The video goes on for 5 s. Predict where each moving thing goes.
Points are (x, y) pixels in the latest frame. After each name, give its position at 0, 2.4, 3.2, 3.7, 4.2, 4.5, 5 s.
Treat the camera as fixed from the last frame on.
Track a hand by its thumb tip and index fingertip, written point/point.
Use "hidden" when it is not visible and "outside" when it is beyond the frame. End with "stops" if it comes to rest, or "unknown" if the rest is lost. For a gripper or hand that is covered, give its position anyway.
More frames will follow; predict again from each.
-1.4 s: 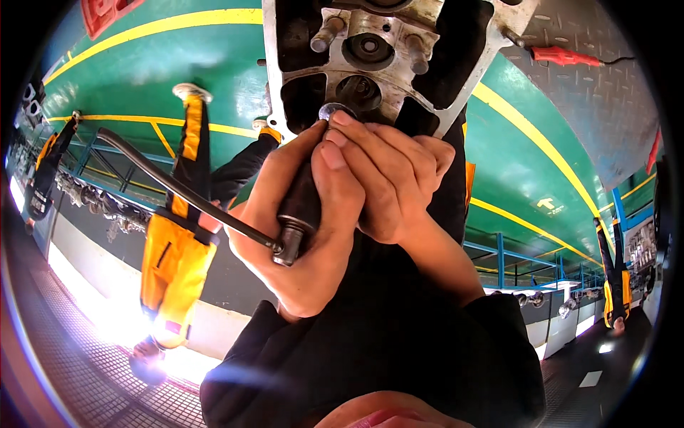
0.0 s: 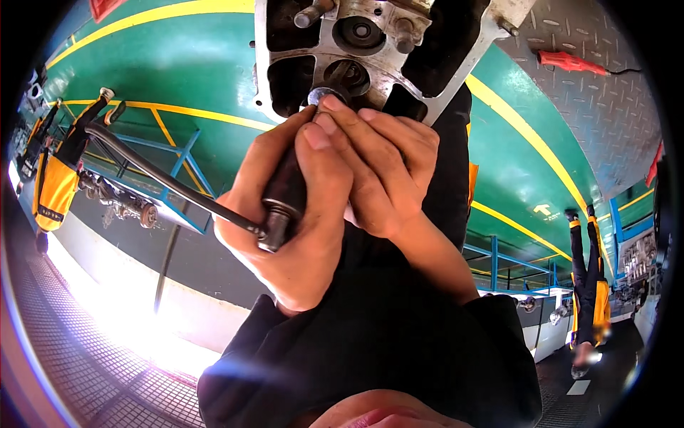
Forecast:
black C-clamp valve spring compressor: (285, 190) (273, 162) (316, 163) (286, 176) (323, 189) (336, 184) (360, 189)
left hand: (318, 128)/(306, 115) (305, 97)/(293, 111) (369, 161)/(315, 110) (318, 207)/(290, 109) (353, 250)/(341, 118) (316, 255)/(323, 127) (316, 258)/(343, 180)

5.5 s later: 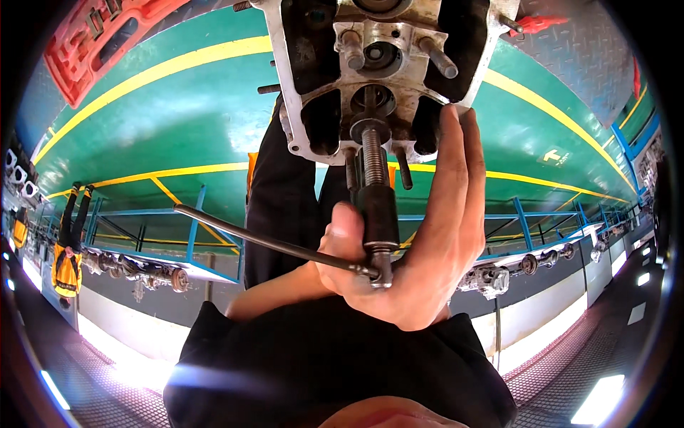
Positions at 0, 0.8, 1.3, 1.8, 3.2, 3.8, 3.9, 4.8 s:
black C-clamp valve spring compressor: (378, 217) (435, 218) (420, 222) (389, 216) (404, 209) (428, 166) (419, 161) (419, 174)
left hand: (390, 280)/(393, 213) (411, 280)/(414, 220) (405, 277)/(410, 223) (398, 280)/(402, 230) (375, 264)/(380, 231) (405, 237)/(381, 221) (401, 229)/(382, 219) (401, 222)/(412, 216)
right hand: (316, 215)/(463, 106) (383, 181)/(416, 130) (377, 177)/(409, 143) (358, 166)/(397, 134) (357, 165)/(395, 137) (432, 255)/(419, 144) (396, 184)/(261, 152) (406, 254)/(436, 186)

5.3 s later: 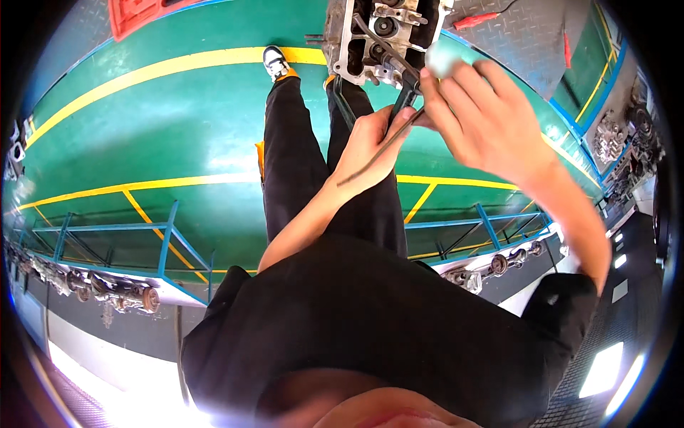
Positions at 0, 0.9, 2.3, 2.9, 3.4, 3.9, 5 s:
black C-clamp valve spring compressor: (410, 83) (418, 85) (417, 112) (394, 123) (387, 119) (400, 107) (385, 120)
left hand: (408, 114)/(403, 131) (420, 131)/(406, 140) (409, 155)/(403, 149) (403, 169)/(391, 164) (390, 163)/(384, 157) (397, 146)/(388, 142) (395, 180)/(385, 172)
right hand: (434, 111)/(415, 70) (428, 97)/(445, 78) (378, 106)/(446, 123) (364, 96)/(431, 127) (376, 100)/(429, 94) (392, 111)/(389, 74) (359, 111)/(398, 109)

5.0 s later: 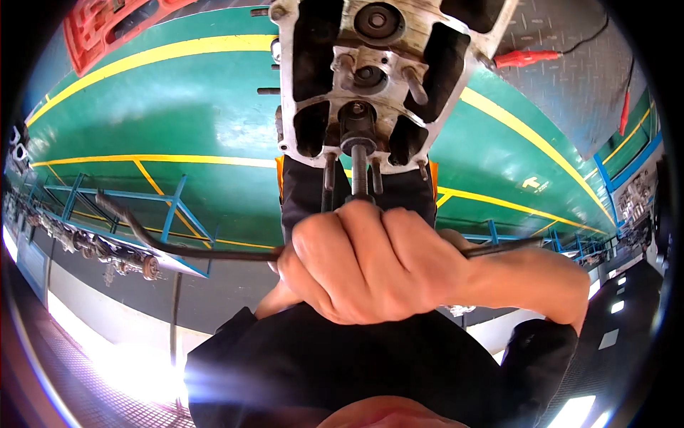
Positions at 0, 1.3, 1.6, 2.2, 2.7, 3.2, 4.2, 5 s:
black C-clamp valve spring compressor: (361, 203) (401, 183) (393, 181) (373, 204) (380, 210) (370, 202) (379, 209) (371, 218)
left hand: (369, 257)/(362, 241) (377, 239)/(373, 234) (365, 220)/(365, 207) (359, 240)/(356, 222) (359, 249)/(353, 225) (359, 249)/(356, 206) (392, 200)/(369, 128) (391, 212)/(348, 128)
right hand: (293, 245)/(351, 243) (343, 227)/(361, 226) (312, 245)/(341, 240) (271, 259)/(343, 265) (274, 264)/(346, 263) (368, 275)/(392, 223) (434, 66)/(454, 85) (431, 74)/(453, 84)

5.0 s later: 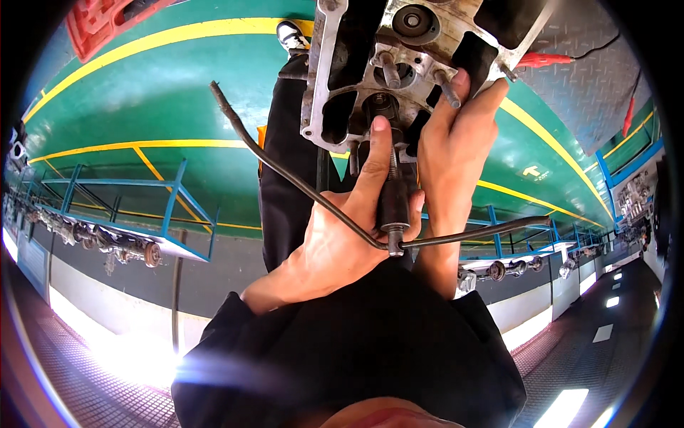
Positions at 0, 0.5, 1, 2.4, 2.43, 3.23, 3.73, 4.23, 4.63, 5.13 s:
black C-clamp valve spring compressor: (393, 205) (385, 202) (369, 193) (382, 197) (384, 198) (384, 199) (398, 202) (396, 206) (389, 208) (385, 215)
left hand: (411, 199)/(372, 118) (406, 194)/(373, 118) (394, 167)/(352, 120) (386, 179)/(358, 120) (386, 179)/(358, 121) (386, 188)/(356, 120) (392, 189)/(360, 123) (312, 188)/(347, 118) (329, 196)/(367, 116) (320, 197)/(361, 124)
right hand: (453, 70)/(472, 80) (451, 70)/(468, 86) (432, 65)/(451, 81) (446, 69)/(464, 81) (446, 69)/(464, 81) (444, 74)/(470, 70) (428, 126)/(466, 101) (408, 134)/(410, 93) (404, 130)/(410, 91) (403, 130)/(410, 92)

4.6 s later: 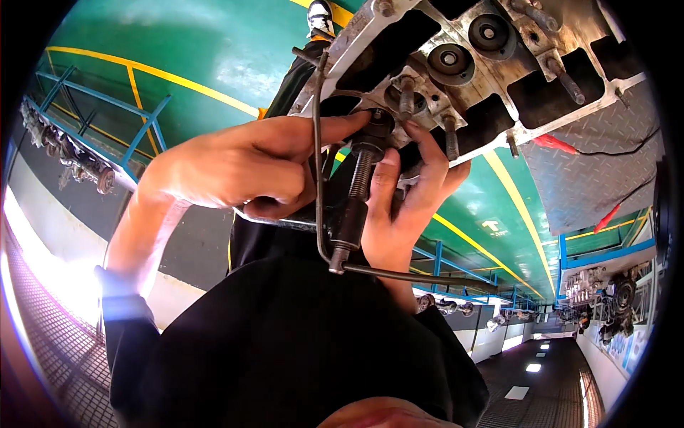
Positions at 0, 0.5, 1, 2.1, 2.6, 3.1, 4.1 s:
black C-clamp valve spring compressor: (349, 223) (344, 227) (345, 228) (349, 227) (360, 222) (368, 216) (347, 212)
left hand: (297, 193)/(362, 128) (288, 191)/(353, 132) (299, 183)/(355, 126) (297, 168)/(357, 132) (294, 241)/(296, 184) (318, 237)/(295, 199) (269, 211)/(245, 186)
right hand: (391, 154)/(414, 121) (390, 154)/(413, 123) (390, 152)/(411, 124) (398, 187)/(398, 156) (440, 198)/(439, 177) (371, 305)/(474, 323) (343, 219)/(340, 217)

